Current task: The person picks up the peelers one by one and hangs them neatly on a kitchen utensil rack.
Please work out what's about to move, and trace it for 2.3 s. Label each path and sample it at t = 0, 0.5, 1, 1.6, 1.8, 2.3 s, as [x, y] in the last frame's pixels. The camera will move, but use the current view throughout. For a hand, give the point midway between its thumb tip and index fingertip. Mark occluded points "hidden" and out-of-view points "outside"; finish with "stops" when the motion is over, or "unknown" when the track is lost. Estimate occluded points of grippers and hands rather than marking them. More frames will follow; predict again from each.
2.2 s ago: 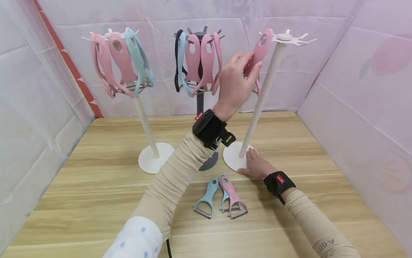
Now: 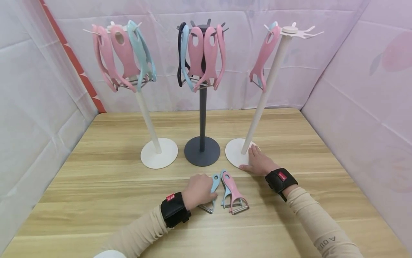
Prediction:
light blue peeler: [213, 189] [210, 184] [226, 151] [262, 86] [268, 75] [279, 58]
left hand: [218, 195] [213, 189] [231, 161] [265, 99] [271, 88] [285, 71]

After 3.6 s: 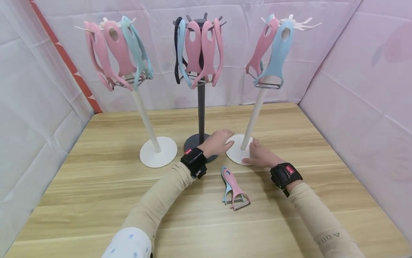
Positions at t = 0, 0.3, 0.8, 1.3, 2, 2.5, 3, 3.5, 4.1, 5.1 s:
pink peeler: [236, 189] [236, 189] [233, 186] [234, 187] [252, 144] [291, 84] [302, 52] [298, 55] stops
left hand: [241, 138] [243, 141] [245, 151] unknown
right hand: [255, 152] [255, 167] [240, 192] [242, 189] [259, 144] [298, 80] [308, 47] [304, 54] [288, 92] [238, 185]

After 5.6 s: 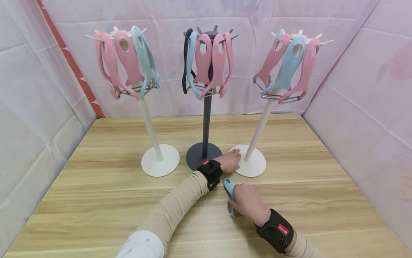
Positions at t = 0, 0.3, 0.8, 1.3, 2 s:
light blue peeler: [231, 195] [237, 195] [253, 184] [286, 144] [335, 68]
right hand: [241, 202] [247, 204] [263, 190] [293, 149] [340, 73]

